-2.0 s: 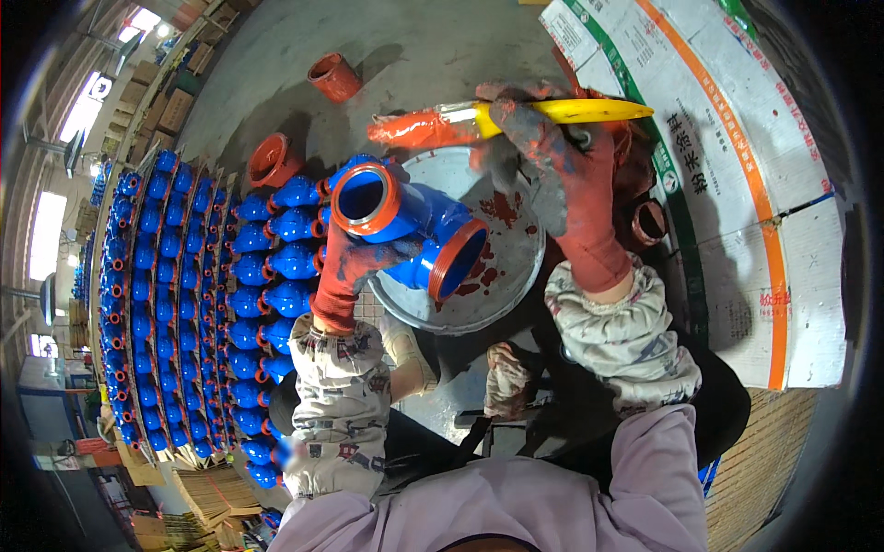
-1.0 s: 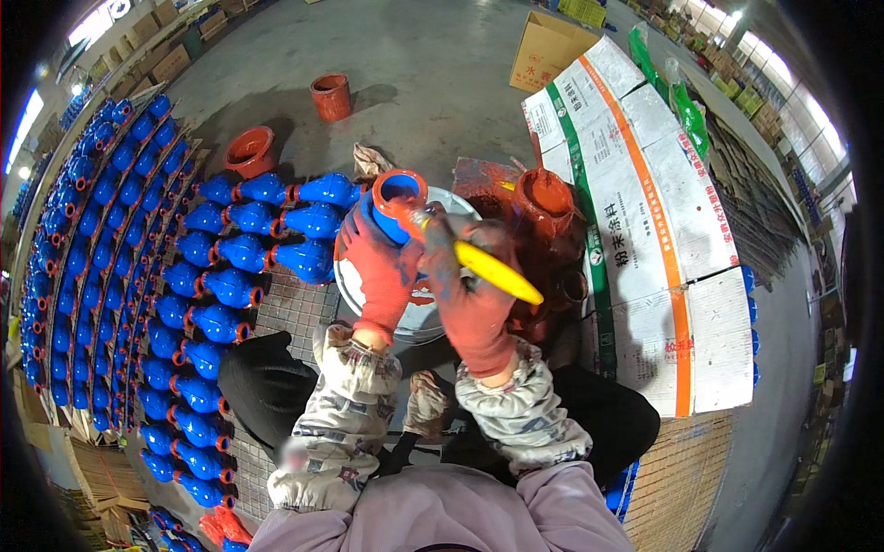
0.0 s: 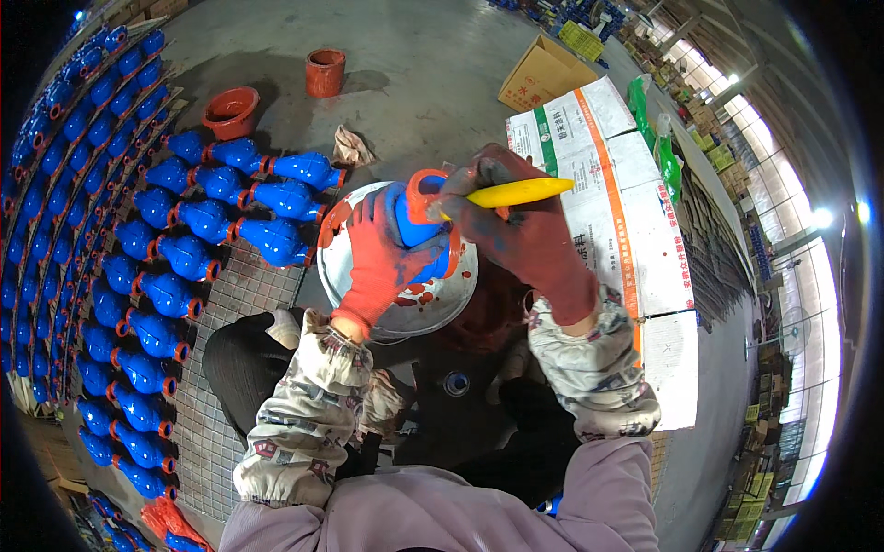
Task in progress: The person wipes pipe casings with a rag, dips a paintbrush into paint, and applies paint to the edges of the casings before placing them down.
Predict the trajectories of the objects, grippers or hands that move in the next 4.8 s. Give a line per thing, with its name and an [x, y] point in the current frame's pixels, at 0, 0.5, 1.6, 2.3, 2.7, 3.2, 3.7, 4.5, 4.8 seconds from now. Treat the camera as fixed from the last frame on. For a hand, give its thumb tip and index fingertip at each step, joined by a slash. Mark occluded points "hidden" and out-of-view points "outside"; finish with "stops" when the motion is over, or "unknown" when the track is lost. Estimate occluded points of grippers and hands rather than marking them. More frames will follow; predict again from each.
yellow-handled paintbrush: [490, 197] [492, 149] [491, 124] [509, 165] [556, 237] [434, 306] [423, 259] [444, 92] [521, 142]
blue pipe casing: [418, 228] [419, 227] [423, 224] [412, 228] [397, 234] [400, 234] [366, 205] [287, 179] [271, 170]
left hand: [435, 243]/[394, 186] [439, 246]/[400, 188] [437, 239]/[395, 185] [433, 246]/[391, 183] [392, 265]/[358, 183] [405, 260]/[386, 201] [365, 217]/[347, 190] [263, 191]/[268, 163] [201, 199]/[245, 145]
right hand: [454, 199]/[466, 188] [469, 162]/[467, 120] [465, 126]/[470, 129] [489, 172]/[504, 168] [537, 237]/[538, 210] [380, 332]/[413, 291] [374, 275]/[402, 245] [480, 114]/[461, 70] [543, 156]/[518, 115]

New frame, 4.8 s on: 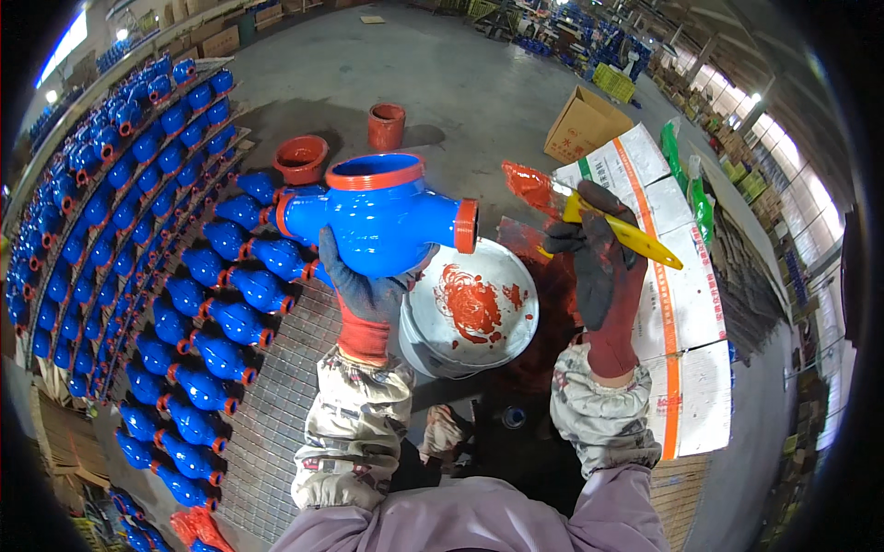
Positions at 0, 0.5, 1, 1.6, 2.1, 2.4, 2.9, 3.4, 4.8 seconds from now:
yellow-handled paintbrush: [583, 214] [527, 224] [539, 273] [506, 223] [509, 300] [544, 230] [509, 307] [525, 254] [504, 280]
blue pipe casing: [378, 224] [350, 222] [345, 226] [344, 227] [345, 225] [348, 229] [357, 231] [350, 228] [365, 232]
left hand: [318, 242]/[351, 199] [300, 242]/[349, 202] [374, 259]/[306, 224] [410, 260]/[320, 221] [386, 258]/[300, 238] [396, 263]/[299, 233] [401, 270]/[304, 236] [402, 270]/[314, 233] [376, 264]/[322, 232]
right hand: [599, 225]/[580, 192] [539, 231]/[533, 210] [532, 288]/[544, 256] [521, 232]/[526, 212] [514, 297]/[532, 277] [555, 227]/[548, 212] [507, 311]/[518, 294] [520, 260]/[521, 242] [511, 281]/[520, 263]

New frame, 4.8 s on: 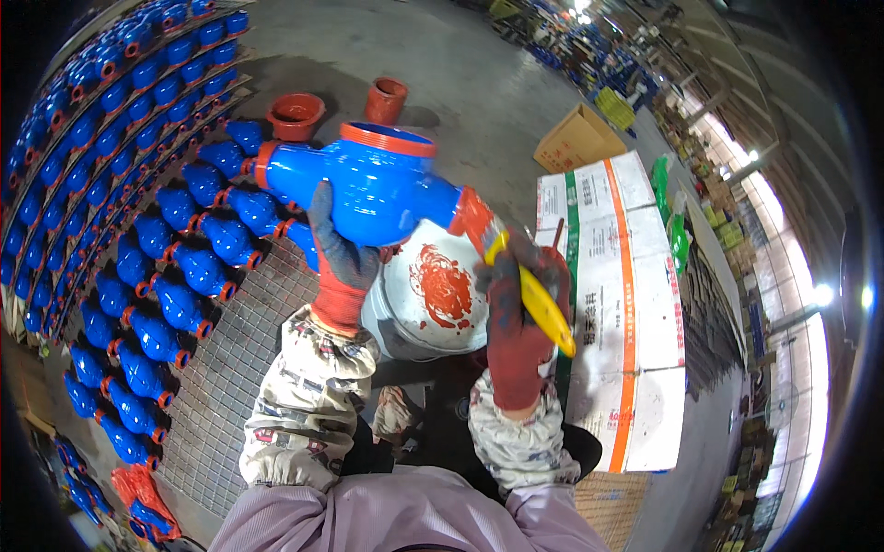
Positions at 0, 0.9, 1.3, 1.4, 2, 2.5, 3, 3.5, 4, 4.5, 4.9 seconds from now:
yellow-handled paintbrush: [508, 262] [447, 163] [553, 189] [574, 187] [438, 177] [348, 211] [342, 297] [353, 285] [345, 289] [634, 389] [667, 518]
blue pipe casing: [373, 190] [376, 191] [374, 187] [365, 188] [341, 185] [259, 235] [274, 276] [295, 261] [377, 262] stops
left hand: [376, 225]/[328, 182] [348, 190]/[360, 174] [375, 227]/[317, 182] [373, 224]/[307, 181] [323, 218]/[293, 176] [224, 245]/[232, 222] [267, 284]/[272, 284] [292, 277]/[292, 266] [264, 329]/[267, 325] [232, 292]/[230, 266] [637, 404]/[665, 375]
right hand: [515, 265]/[527, 249] [440, 175]/[448, 146] [544, 196]/[554, 174] [560, 203]/[571, 174] [407, 222]/[398, 200] [334, 267]/[324, 224] [332, 328]/[327, 302] [340, 307]/[336, 292] [326, 313]/[328, 295] [604, 385]/[630, 378] [648, 513]/[662, 510]

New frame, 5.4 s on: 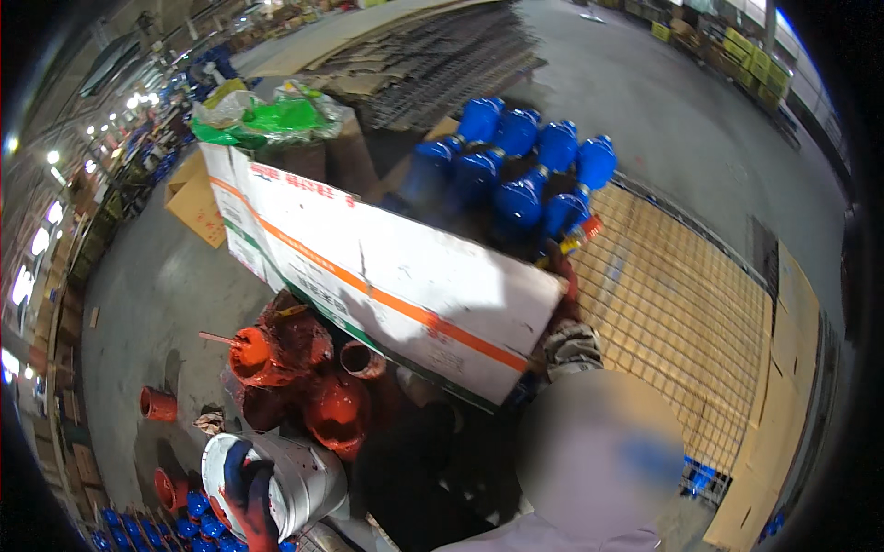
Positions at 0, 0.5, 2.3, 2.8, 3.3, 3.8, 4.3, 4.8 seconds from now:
yellow-handled paintbrush: [573, 241] [630, 272] [203, 381] [257, 341] [255, 367] [236, 437] [219, 470] [190, 500]
blue pipe casing: [561, 218] [584, 339] [219, 508] [217, 510] [218, 506] [232, 536] [245, 545] [228, 530]
left hand: [266, 476]/[253, 449] [232, 525]/[224, 505] [201, 514]/[176, 491] [213, 522]/[177, 493] [202, 518]/[176, 488] outside/[208, 537] outside [231, 547]/[199, 526]
right hand: [539, 265]/[545, 243] [620, 287]/[616, 263] [206, 388]/[198, 375] [259, 350]/[261, 336] [256, 369]/[253, 359] [229, 425]/[232, 426] [210, 477]/[219, 466] [196, 508]/[178, 499]

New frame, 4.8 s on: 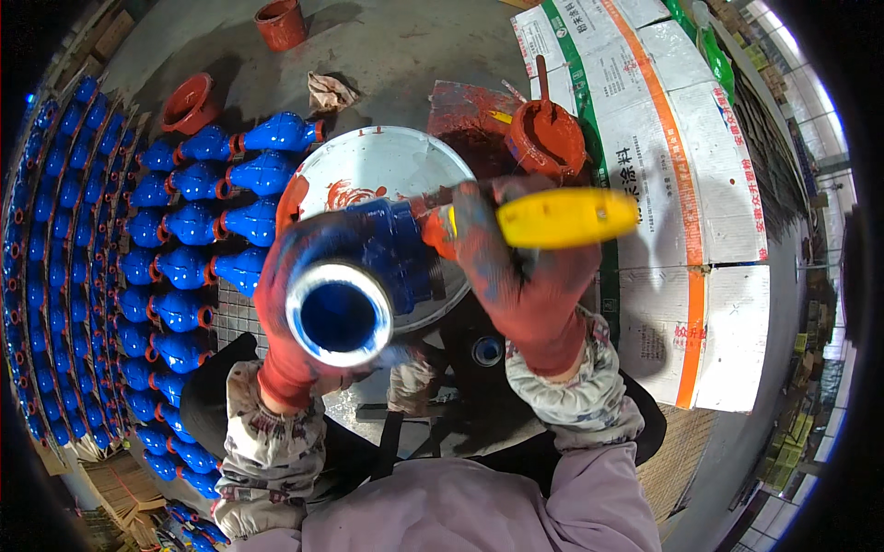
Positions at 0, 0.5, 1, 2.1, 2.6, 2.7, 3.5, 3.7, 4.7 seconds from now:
yellow-handled paintbrush: [497, 222] [449, 293] [422, 261] [487, 134] [488, 241] [510, 307] [394, 323] [420, 425] [541, 314]
blue pipe casing: [366, 269] [329, 222] [296, 231] [338, 282] [328, 269] [328, 256] [328, 276] [316, 270] [314, 247]
left hand: [393, 329]/[341, 229] [299, 230]/[263, 174] [183, 230]/[223, 182] [259, 241]/[331, 198] [176, 245]/[224, 184] [161, 255]/[208, 186] [168, 267]/[224, 174] [167, 262]/[236, 173] [149, 256]/[203, 192]
right hand: [452, 230]/[462, 188] [429, 328]/[451, 293] [416, 276]/[439, 247] [523, 134]/[531, 71] [532, 240]/[538, 198] [487, 309]/[531, 279] [398, 307]/[431, 299] [428, 413]/[435, 418] [560, 314]/[589, 266]

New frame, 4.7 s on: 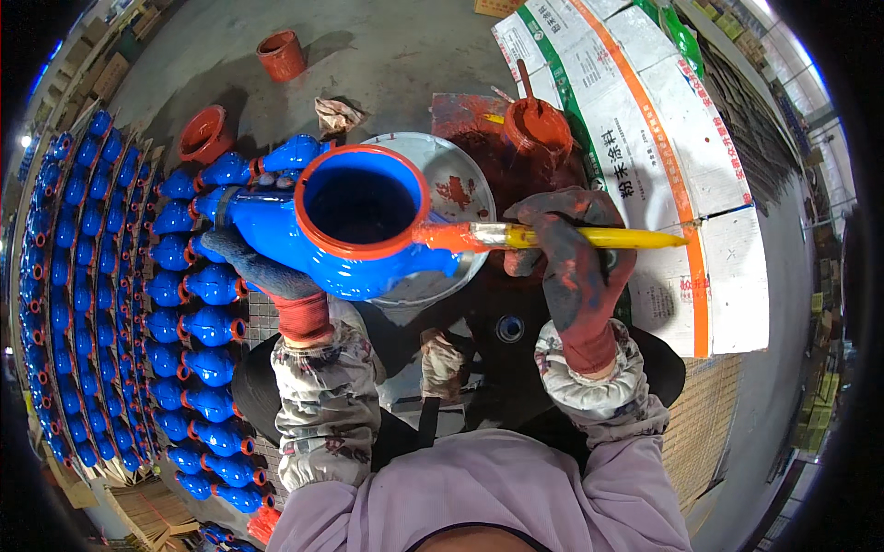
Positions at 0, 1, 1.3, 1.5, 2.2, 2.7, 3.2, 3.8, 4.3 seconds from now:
yellow-handled paintbrush: [539, 237] [511, 143] [375, 199] [362, 228] [375, 205] [441, 181] [479, 207] [448, 180] [365, 212]
blue pipe casing: [352, 228] [448, 288] [456, 293] [465, 297] [467, 298] [467, 301] [452, 300] [426, 310] [446, 309]
left hand: [203, 244]/[256, 186] [482, 374]/[503, 321] [495, 384]/[517, 358] [503, 385]/[519, 361] [507, 392]/[521, 363] [500, 389]/[520, 365] [481, 382]/[504, 361] [451, 388]/[467, 373] [465, 391]/[488, 378]
right hand: [553, 234]/[567, 196] [525, 129]/[507, 127] [378, 217]/[376, 205] [360, 242]/[370, 231] [372, 225]/[382, 211] [441, 181]/[437, 172] [490, 192]/[482, 186] [453, 177]/[449, 169] [371, 235]/[378, 211]

